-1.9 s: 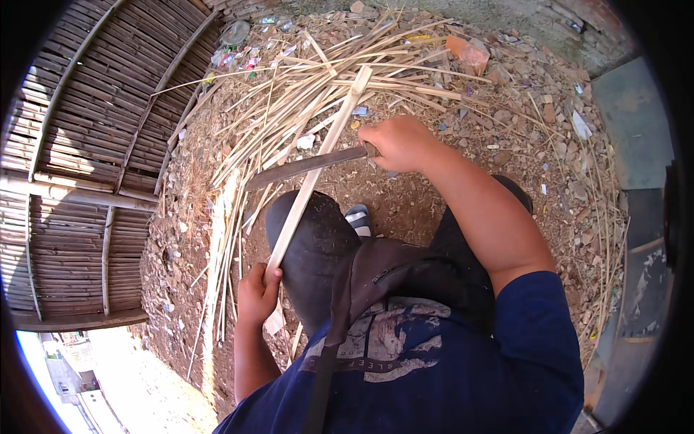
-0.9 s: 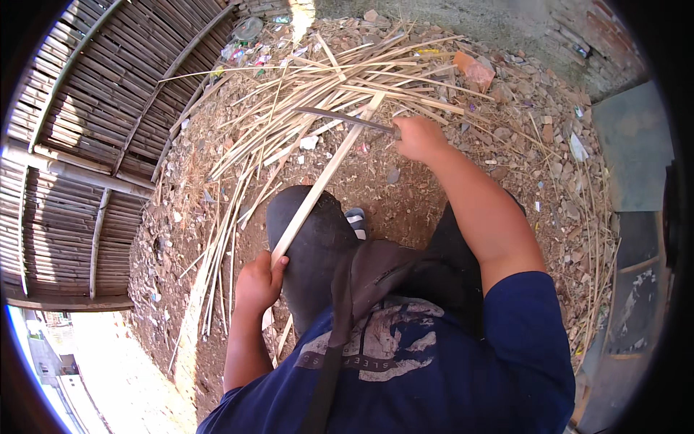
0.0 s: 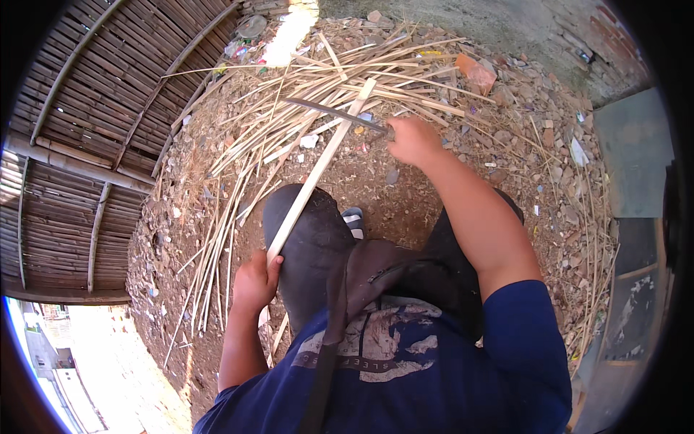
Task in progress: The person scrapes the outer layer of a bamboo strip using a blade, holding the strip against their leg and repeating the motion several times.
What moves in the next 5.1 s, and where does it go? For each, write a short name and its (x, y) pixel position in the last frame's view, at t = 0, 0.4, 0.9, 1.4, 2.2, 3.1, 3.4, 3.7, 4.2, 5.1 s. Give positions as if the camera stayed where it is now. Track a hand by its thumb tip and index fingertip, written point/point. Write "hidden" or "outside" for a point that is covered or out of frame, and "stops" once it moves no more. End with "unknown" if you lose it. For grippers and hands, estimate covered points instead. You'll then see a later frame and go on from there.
long pale bamboo strip: (311, 182) (313, 189) (308, 189) (316, 190) (323, 193) (319, 177) (321, 180) (320, 180) (309, 174) (313, 178)
dark machete blade: (342, 114) (368, 98) (331, 134) (339, 111) (345, 114) (321, 162) (318, 163) (308, 191) (319, 150) (325, 127)
left hand: (280, 259)/(264, 264) (274, 260)/(259, 266) (279, 261)/(270, 271) (281, 263)/(275, 270) (291, 262)/(280, 272) (285, 262)/(281, 273) (288, 261)/(279, 272) (287, 262)/(278, 273) (289, 259)/(281, 272) (286, 258)/(284, 267)
right hand: (395, 147)/(390, 134) (412, 135)/(410, 121) (384, 157)/(380, 145) (395, 144)/(393, 132) (391, 152)/(389, 139) (385, 173)/(378, 165) (374, 180)/(371, 168) (371, 184)/(364, 174) (371, 174)/(369, 165) (367, 163)/(367, 150)

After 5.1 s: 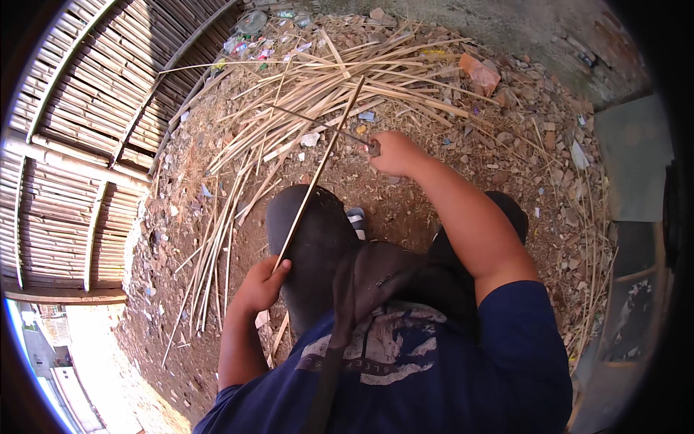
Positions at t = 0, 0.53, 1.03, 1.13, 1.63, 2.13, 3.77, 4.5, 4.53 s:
long pale bamboo strip: (316, 179) (305, 178) (322, 184) (330, 181) (331, 181) (331, 180) (332, 184) (328, 192) (327, 190)
dark machete blade: (327, 127) (323, 154) (318, 161) (315, 188) (320, 164) (324, 146) (351, 113) (343, 137) (338, 141)
right hand: (371, 164)/(371, 151) (387, 170)/(382, 157) (381, 180)/(377, 167) (382, 186)/(377, 170) (378, 177)/(375, 165) (379, 168)/(379, 155) (395, 150)/(391, 134) (387, 168)/(382, 156) (386, 167)/(381, 154)

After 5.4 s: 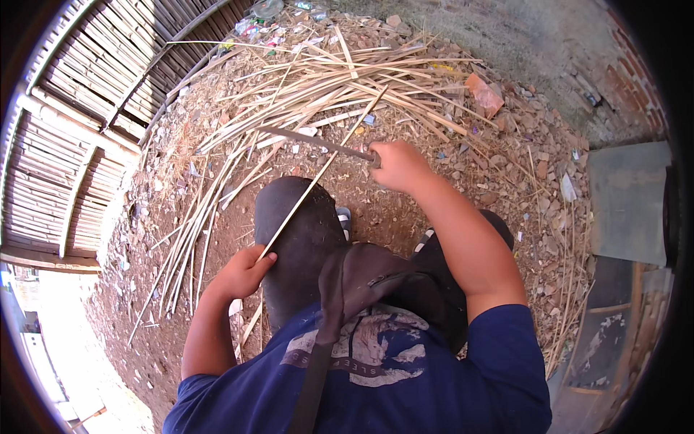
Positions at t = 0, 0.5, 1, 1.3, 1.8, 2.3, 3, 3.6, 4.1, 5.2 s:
long pale bamboo strip: (316, 180) (319, 181) (322, 178) (326, 181) (326, 177) (322, 176) (328, 174) (327, 169) (321, 169) (325, 172)
dark machete blade: (323, 143) (303, 179) (313, 161) (321, 155) (323, 147) (305, 168) (345, 123) (311, 179) (313, 182) (365, 112)
right hand: (375, 171)/(374, 159) (369, 185)/(365, 173) (370, 181)/(370, 170) (375, 177)/(371, 163) (375, 175)/(371, 161) (373, 176)/(371, 167) (387, 159)/(391, 148) (374, 175)/(370, 158) (376, 173)/(373, 156) (399, 149)/(404, 137)

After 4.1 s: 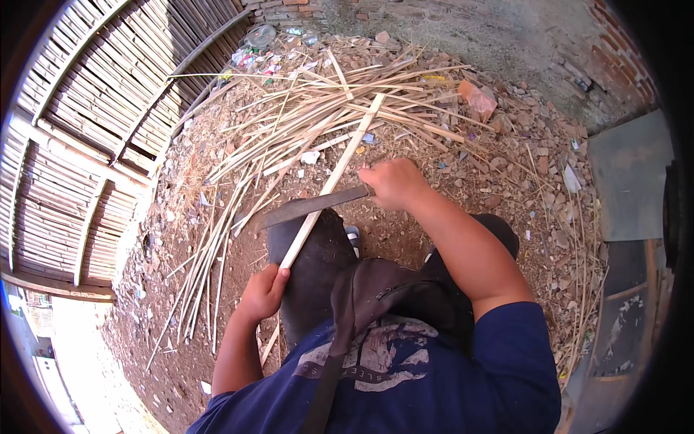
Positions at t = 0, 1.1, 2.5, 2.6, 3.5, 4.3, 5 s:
dark machete blade: (320, 203) (363, 132) (343, 164) (365, 129) (335, 167) (344, 163) (307, 202)
left hand: (286, 269)/(279, 282) (284, 268)/(276, 279) (281, 282)/(265, 287) (281, 280)/(264, 286) (282, 279)/(274, 286) stops
right hand: (380, 190)/(375, 174) (400, 164)/(403, 153) (396, 176)/(394, 165) (406, 168)/(403, 156) (392, 188)/(386, 176) (395, 184)/(396, 170) (371, 202)/(368, 189)

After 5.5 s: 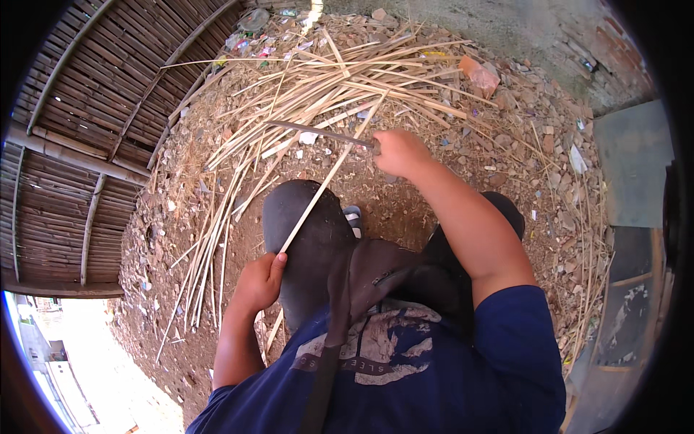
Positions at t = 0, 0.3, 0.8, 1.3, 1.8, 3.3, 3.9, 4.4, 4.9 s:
long pale bamboo strip: (326, 181) (316, 178) (315, 175) (313, 180) (310, 174) (313, 181) (305, 181) (305, 176) (311, 174)
dark machete blade: (326, 133) (322, 146) (326, 137) (312, 159) (334, 130) (352, 113) (368, 84) (317, 151) (313, 142)
left hand: (283, 255)/(277, 271) (278, 255)/(278, 275) (279, 255)/(279, 271) (278, 259)/(272, 274) (273, 260)/(270, 273) (266, 267)/(260, 280) (257, 275)/(257, 291) (266, 269)/(262, 284) (275, 264)/(265, 276)
right hand: (377, 164)/(371, 151) (372, 168)/(368, 155) (380, 159)/(375, 148) (377, 164)/(373, 155) (386, 157)/(383, 149) (397, 142)/(396, 134) (406, 125)/(408, 108) (381, 158)/(379, 144) (378, 160)/(367, 143)

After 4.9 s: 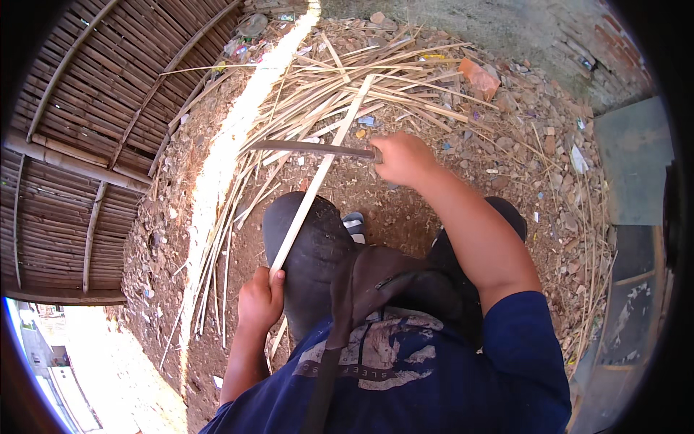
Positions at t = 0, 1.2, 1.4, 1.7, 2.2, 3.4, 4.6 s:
long pale bamboo strip: (317, 181) (320, 185) (326, 189) (322, 188) (322, 190) (316, 189) (329, 191)
dark machete blade: (319, 149) (328, 140) (355, 121) (328, 157) (359, 119) (345, 122) (336, 154)
left hand: (281, 272)/(270, 283) (281, 278)/(271, 289) (281, 277)/(271, 289) (278, 280)/(269, 291) (274, 277)/(266, 290) (272, 281)/(264, 290) (290, 287)/(278, 290)
right hand: (384, 167)/(373, 150) (393, 158)/(389, 145) (400, 154)/(398, 141) (389, 162)/(385, 150) (409, 149)/(405, 138) (396, 156)/(391, 139) (394, 168)/(400, 154)

